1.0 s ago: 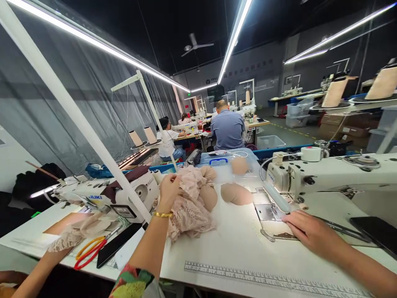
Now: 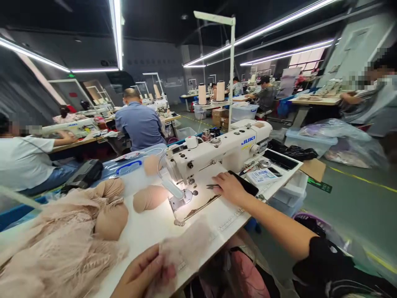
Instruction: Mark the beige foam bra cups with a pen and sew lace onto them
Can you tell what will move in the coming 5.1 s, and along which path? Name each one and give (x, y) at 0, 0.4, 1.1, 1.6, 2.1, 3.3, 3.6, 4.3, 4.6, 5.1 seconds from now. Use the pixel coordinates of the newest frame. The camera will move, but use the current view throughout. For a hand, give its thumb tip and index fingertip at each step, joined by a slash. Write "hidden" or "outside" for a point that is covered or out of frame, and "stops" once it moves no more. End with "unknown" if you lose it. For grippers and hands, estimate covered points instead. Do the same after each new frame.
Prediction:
black thread snips: (214, 186) (197, 230) (208, 214) (173, 247) (163, 248) (223, 193) stops
pale pink lace piece: (185, 248) (169, 233) (150, 251) (150, 251) (150, 251) (150, 251) (163, 251) (164, 238) (165, 246) (134, 257)
beige foam bra cup: hidden hidden hidden hidden hidden (113, 223) (113, 223) (121, 232) (159, 240) (163, 239)
pale pink lace piece: (171, 258) (166, 266) (119, 261) (139, 296) outside hidden hidden hidden hidden hidden
left hand: (168, 252)/(176, 261) (185, 242)/(186, 221) (126, 238)/(123, 226) (153, 265)/(152, 240) (148, 272)/(143, 251) (143, 238)/(136, 227) (150, 239)/(150, 231) (115, 221)/(118, 219) (158, 224)/(157, 230) (152, 237)/(145, 243)
right hand: (217, 185)/(214, 184) (196, 233)/(197, 227) (208, 216)/(213, 217) (171, 253)/(176, 248) (160, 250)/(169, 251) (196, 213)/(196, 211) (162, 223)/(165, 223) (167, 212)/(174, 213) (163, 211)/(170, 216) (178, 224)/(174, 229)

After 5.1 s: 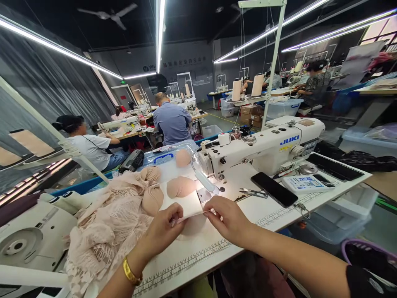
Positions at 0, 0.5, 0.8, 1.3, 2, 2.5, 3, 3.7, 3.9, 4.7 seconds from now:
pale pink lace piece: (198, 220) (199, 198) (208, 188) (207, 185) (211, 184) (211, 184) (211, 184) (205, 188) (188, 205) (189, 231)
beige foam bra cup: (194, 222) (196, 207) (207, 203) (208, 207) (211, 203) (212, 203) (212, 203) (205, 202) (192, 220) (210, 232)
left hand: (184, 218)/(178, 221) (196, 219)/(208, 219) (206, 208)/(204, 215) (207, 209)/(213, 205) (209, 202)/(215, 202) (207, 196)/(209, 201) (207, 196)/(209, 201) (199, 203)/(206, 199) (219, 242)/(222, 234) (196, 218)/(200, 215)
right hand: (208, 211)/(205, 215) (211, 211)/(208, 215) (219, 199)/(213, 203) (220, 206)/(217, 211) (222, 201)/(218, 205) (223, 196)/(221, 201) (224, 196)/(220, 201) (215, 202)/(211, 198) (206, 211)/(203, 196) (221, 236)/(218, 212)

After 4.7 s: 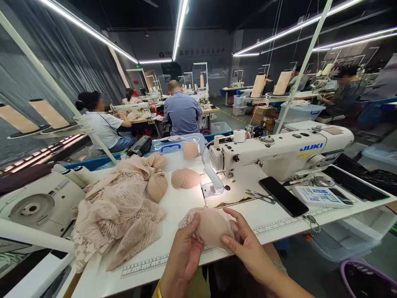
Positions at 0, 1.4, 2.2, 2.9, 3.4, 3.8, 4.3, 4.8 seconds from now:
pale pink lace piece: (208, 225) (229, 242) (226, 220) (226, 218) (223, 207) (221, 205) (220, 199) (221, 190)
beige foam bra cup: (212, 227) (224, 224) (219, 203) (218, 203) (218, 196) (214, 196) (216, 194) (216, 188)
left hand: (200, 211)/(204, 209) (216, 240)/(221, 242) (213, 212)/(211, 215) (212, 210)/(211, 213) (208, 200)/(204, 203) (204, 198)/(205, 201) (211, 193)/(216, 196) (214, 189)/(223, 190)
right hand: (224, 233)/(222, 208) (225, 206)/(222, 210) (226, 190)/(222, 195) stops

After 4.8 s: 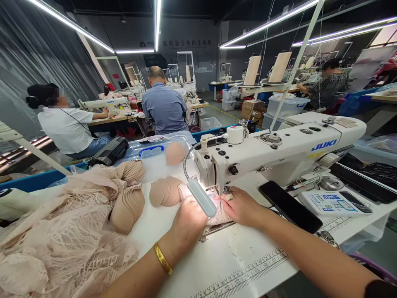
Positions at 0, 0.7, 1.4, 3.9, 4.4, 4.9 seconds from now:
pale pink lace piece: (214, 209) (211, 214) (211, 215) (215, 209) (211, 208) (208, 216)
beige foam bra cup: (208, 205) (210, 212) (210, 216) (214, 209) (210, 208) (208, 216)
left hand: (205, 209)/(216, 209) (196, 237)/(212, 229) (197, 219)/(210, 216) (205, 224)/(212, 227) unknown
right hand: (226, 202)/(220, 205) (221, 209)/(214, 211) (226, 207)/(211, 203) (228, 211)/(227, 219) (226, 212)/(229, 218) (221, 209)/(220, 214)

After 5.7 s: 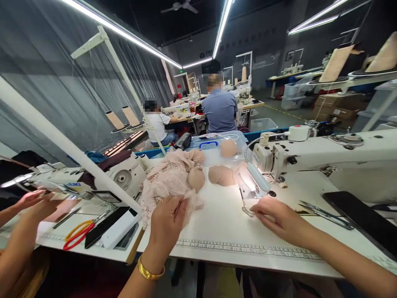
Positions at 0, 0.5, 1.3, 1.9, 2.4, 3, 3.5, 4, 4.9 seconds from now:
pale pink lace piece: (189, 203) (243, 227) (242, 217) (255, 216) (265, 232) (240, 192) (238, 190) (238, 190) (252, 197)
beige foam bra cup: (221, 175) (221, 175) (218, 173) (226, 207) (241, 242) (238, 199) (239, 197) (240, 197) (251, 202)
left hand: (186, 201)/(188, 199) (235, 212)/(230, 194) (218, 180)/(216, 166) (226, 196)/(219, 197) (254, 237)/(255, 226) (238, 198)/(243, 203) (249, 196)/(248, 204) (256, 197)/(257, 199) unknown
right hand: (256, 213)/(253, 216) (250, 213)/(260, 222) (248, 196)/(253, 206) (260, 189)/(251, 200) (256, 218)/(254, 220) (253, 203)/(251, 207) (268, 200)/(259, 202) (269, 199)/(262, 201) (272, 197)/(269, 201)

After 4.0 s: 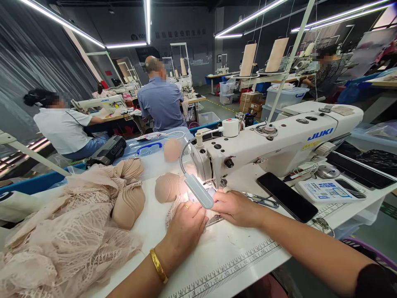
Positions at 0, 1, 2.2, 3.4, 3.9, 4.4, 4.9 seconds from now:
pale pink lace piece: (186, 210) (203, 211) (190, 258) (196, 262) (204, 255) (245, 290) (224, 252)
beige foam bra cup: (192, 213) (204, 213) (191, 268) (205, 268) (211, 260) (225, 268) (212, 229)
right hand: (219, 208)/(214, 212) (221, 203)/(219, 210) (213, 287)/(204, 276) (222, 273)/(220, 220) (223, 264)/(225, 215) (224, 243)/(217, 244) (218, 207)/(212, 216)

